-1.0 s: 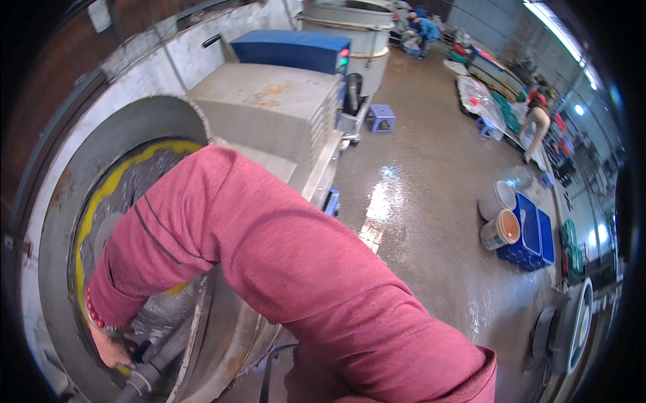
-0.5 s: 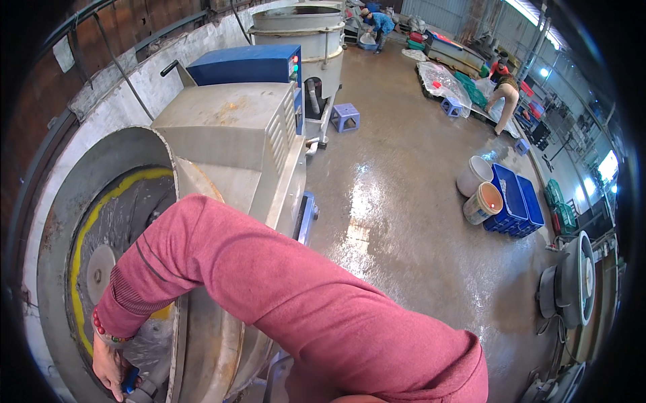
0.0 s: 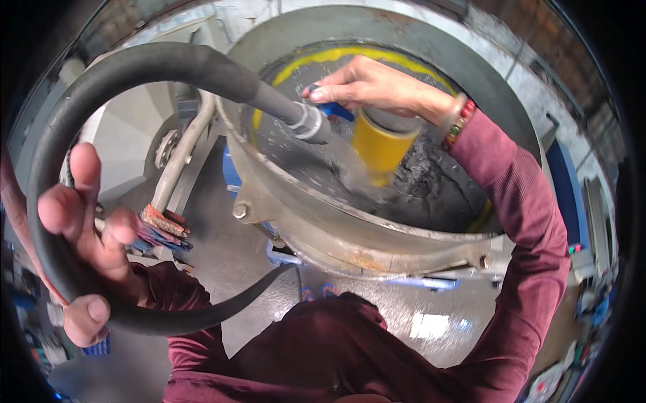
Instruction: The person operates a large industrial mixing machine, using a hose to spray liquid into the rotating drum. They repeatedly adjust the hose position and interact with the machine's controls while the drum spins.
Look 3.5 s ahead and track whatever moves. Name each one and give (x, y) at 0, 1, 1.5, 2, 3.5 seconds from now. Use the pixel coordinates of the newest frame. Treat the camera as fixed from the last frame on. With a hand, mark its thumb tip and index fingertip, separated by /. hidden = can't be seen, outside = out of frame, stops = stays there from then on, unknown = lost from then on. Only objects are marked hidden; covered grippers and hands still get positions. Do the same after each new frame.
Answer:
black hose with grey valve nozzle: (151, 62) (136, 141) (136, 121) (197, 96) (40, 266)
right hand: (308, 97)/(311, 106) (288, 104)/(302, 114) (303, 99)/(318, 109) (311, 109)/(318, 117) (56, 274)/(52, 268)

